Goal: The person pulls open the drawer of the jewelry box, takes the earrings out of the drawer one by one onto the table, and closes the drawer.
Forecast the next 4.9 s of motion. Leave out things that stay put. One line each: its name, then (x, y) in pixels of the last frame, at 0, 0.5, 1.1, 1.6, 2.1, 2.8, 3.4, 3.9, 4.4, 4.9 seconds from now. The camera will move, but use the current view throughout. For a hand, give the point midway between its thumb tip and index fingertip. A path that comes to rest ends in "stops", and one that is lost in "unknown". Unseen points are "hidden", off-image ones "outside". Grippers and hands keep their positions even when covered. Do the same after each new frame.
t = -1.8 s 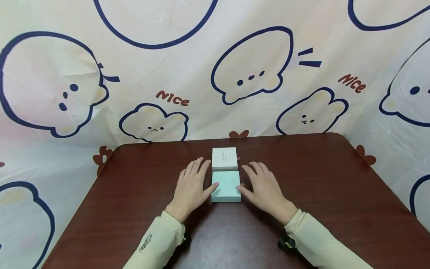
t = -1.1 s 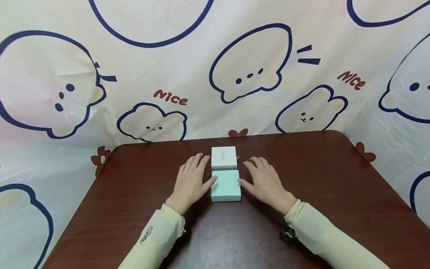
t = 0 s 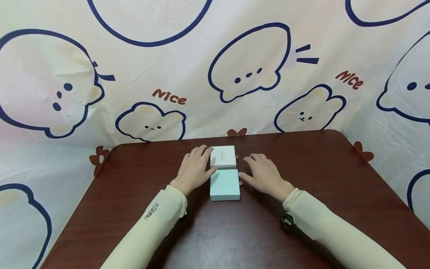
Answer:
right hand: (237, 167) (237, 165) (238, 163) (238, 161) (238, 159) (237, 159) (235, 158) (235, 156) stops

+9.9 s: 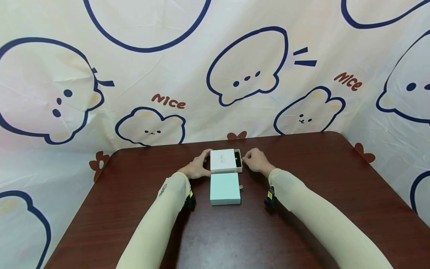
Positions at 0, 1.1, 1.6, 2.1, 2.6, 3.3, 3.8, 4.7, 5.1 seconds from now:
right hand: (240, 162) (243, 162) (245, 162) (245, 162) (247, 161) (249, 161) (250, 161) stops

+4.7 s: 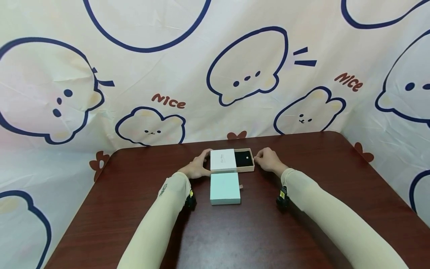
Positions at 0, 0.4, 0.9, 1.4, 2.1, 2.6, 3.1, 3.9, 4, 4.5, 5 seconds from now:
right hand: (252, 161) (253, 161) (254, 161) (255, 160) (257, 160) (257, 160) (258, 160) (258, 153) (257, 152) (257, 150) (253, 149)

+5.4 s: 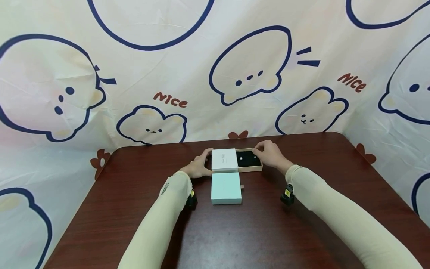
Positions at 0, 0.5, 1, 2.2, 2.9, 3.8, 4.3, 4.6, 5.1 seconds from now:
right hand: (249, 151) (244, 153) (242, 155) (237, 158) (236, 159) (236, 159) (237, 158) (237, 157) (239, 154)

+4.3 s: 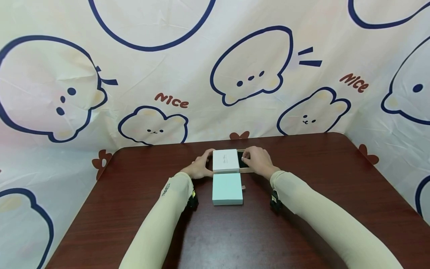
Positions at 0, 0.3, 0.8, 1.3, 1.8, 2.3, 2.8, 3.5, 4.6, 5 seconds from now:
small pearl earring: (243, 158) (243, 157) (244, 155) (246, 153) (249, 152) (252, 151) (255, 151) (258, 150) (265, 149) (267, 150)
right hand: (238, 158) (238, 157) (240, 155) (242, 154) (245, 153) (248, 152) (250, 151) (254, 150) (261, 150) (264, 150)

